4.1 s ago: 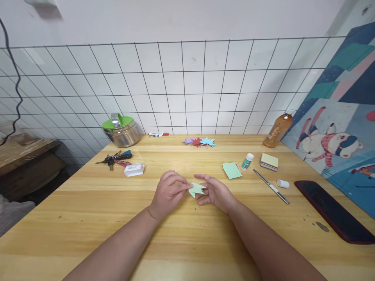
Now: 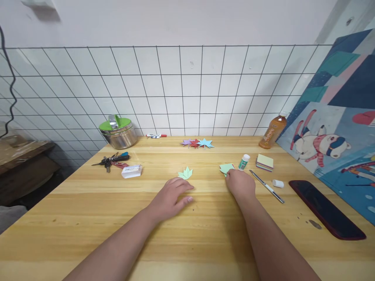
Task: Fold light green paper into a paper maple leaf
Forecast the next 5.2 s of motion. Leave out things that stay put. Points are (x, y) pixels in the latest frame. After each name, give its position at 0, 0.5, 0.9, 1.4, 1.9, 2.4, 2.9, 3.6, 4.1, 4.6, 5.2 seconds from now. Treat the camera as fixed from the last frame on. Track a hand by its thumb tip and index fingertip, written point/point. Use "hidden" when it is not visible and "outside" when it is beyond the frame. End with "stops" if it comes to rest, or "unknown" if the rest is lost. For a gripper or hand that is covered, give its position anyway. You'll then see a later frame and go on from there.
light green square paper sheet: (227, 168) (227, 169) (190, 182) (186, 191) (190, 185) stops
left hand: (192, 199)/(196, 189) (192, 199)/(198, 197) (183, 179)/(193, 185) (188, 187)/(190, 189) (190, 187)/(193, 192) (191, 189)/(192, 192) (190, 190)/(189, 198) (190, 188)/(187, 198) (190, 187)/(189, 198) (190, 188)/(188, 198) (191, 190)/(186, 201)
right hand: (231, 176)/(230, 179) (227, 175)/(229, 179) (198, 190)/(196, 192) (193, 196)/(188, 195) (195, 186)/(195, 188) stops

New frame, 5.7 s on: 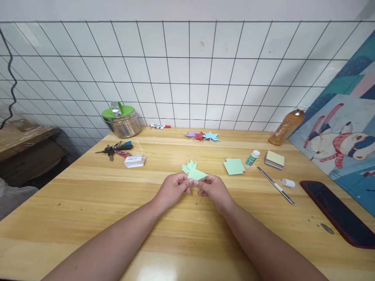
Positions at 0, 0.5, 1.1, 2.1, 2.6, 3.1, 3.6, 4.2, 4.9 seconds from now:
light green square paper sheet: (196, 175) (193, 172) (194, 178) (199, 174) (200, 174) (194, 176) (194, 177) (193, 183) (195, 183)
left hand: (193, 180)/(191, 189) (189, 176)/(186, 186) (197, 185)/(200, 183) (193, 180)/(195, 185) (191, 177)/(194, 180) (191, 180)/(189, 189) (193, 181)/(190, 188) (194, 183)/(193, 189) (193, 181)/(195, 191)
right hand: (194, 182)/(197, 183) (212, 169)/(216, 175) (197, 181)/(199, 185) (202, 176)/(207, 181) (204, 176)/(209, 181) (204, 174)/(205, 179) (199, 183)/(194, 170) (200, 180)/(200, 182) (203, 180)/(197, 181)

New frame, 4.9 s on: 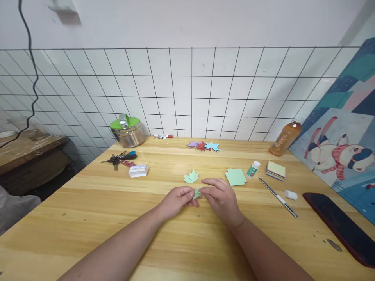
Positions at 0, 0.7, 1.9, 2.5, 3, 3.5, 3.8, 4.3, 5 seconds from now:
light green square paper sheet: (197, 194) (197, 186) (204, 185) stops
left hand: (195, 191)/(198, 202) (197, 197)/(197, 200) (195, 190)/(198, 196) (200, 195)/(200, 199) (197, 193)/(200, 196) (201, 200)/(202, 199) (198, 192)/(201, 196) stops
right hand: (205, 191)/(199, 191) (200, 200)/(194, 199) (203, 188)/(203, 190) (202, 187)/(203, 191) (203, 187)/(204, 191) (203, 187)/(204, 192) (203, 187)/(204, 190) (202, 187)/(203, 191) (199, 189)/(197, 188)

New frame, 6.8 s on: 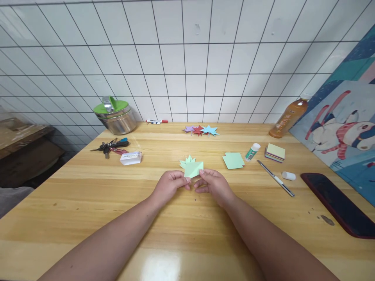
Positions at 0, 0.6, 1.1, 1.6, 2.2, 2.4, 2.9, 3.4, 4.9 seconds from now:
light green square paper sheet: (194, 169) (205, 163) (199, 168) (202, 165) (199, 172) (199, 172) (199, 169) (200, 169) (197, 187)
left hand: (191, 178)/(191, 185) (191, 177)/(192, 182) (194, 180)/(194, 182) (190, 175)/(194, 179) (189, 172)/(193, 172) (190, 172)/(191, 173) (188, 172)/(190, 173) (189, 173)/(189, 170) (195, 180)/(192, 191)
right hand: (200, 171)/(194, 175) (204, 166)/(204, 169) (199, 171)/(198, 171) (202, 168)/(202, 171) (195, 174)/(197, 175) (195, 174)/(197, 176) (197, 174)/(197, 176) (198, 174)/(199, 177) (195, 175)/(195, 174)

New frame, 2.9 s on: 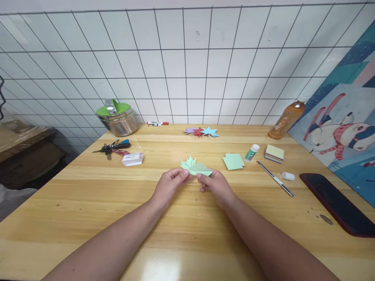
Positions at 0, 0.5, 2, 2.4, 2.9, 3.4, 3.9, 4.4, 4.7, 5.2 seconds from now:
light green square paper sheet: (200, 169) (200, 169) (198, 187) (200, 193) (197, 185) (197, 179) (197, 181) (196, 180) (195, 183) (197, 183)
left hand: (189, 172)/(191, 173) (190, 174)/(190, 171) (196, 180)/(193, 191) (197, 185)/(189, 195) (195, 180)/(194, 189) (190, 172)/(191, 175) (192, 175)/(192, 177) (188, 173)/(189, 176) (189, 172)/(190, 180) (192, 174)/(193, 182)
right hand: (198, 174)/(198, 176) (199, 174)/(200, 177) (196, 175)/(195, 175) (196, 176)/(196, 178) (195, 175)/(194, 171) (195, 179)/(196, 176) (196, 176)/(194, 175) (202, 178)/(191, 175) (199, 179)/(191, 177) (194, 177)/(195, 179)

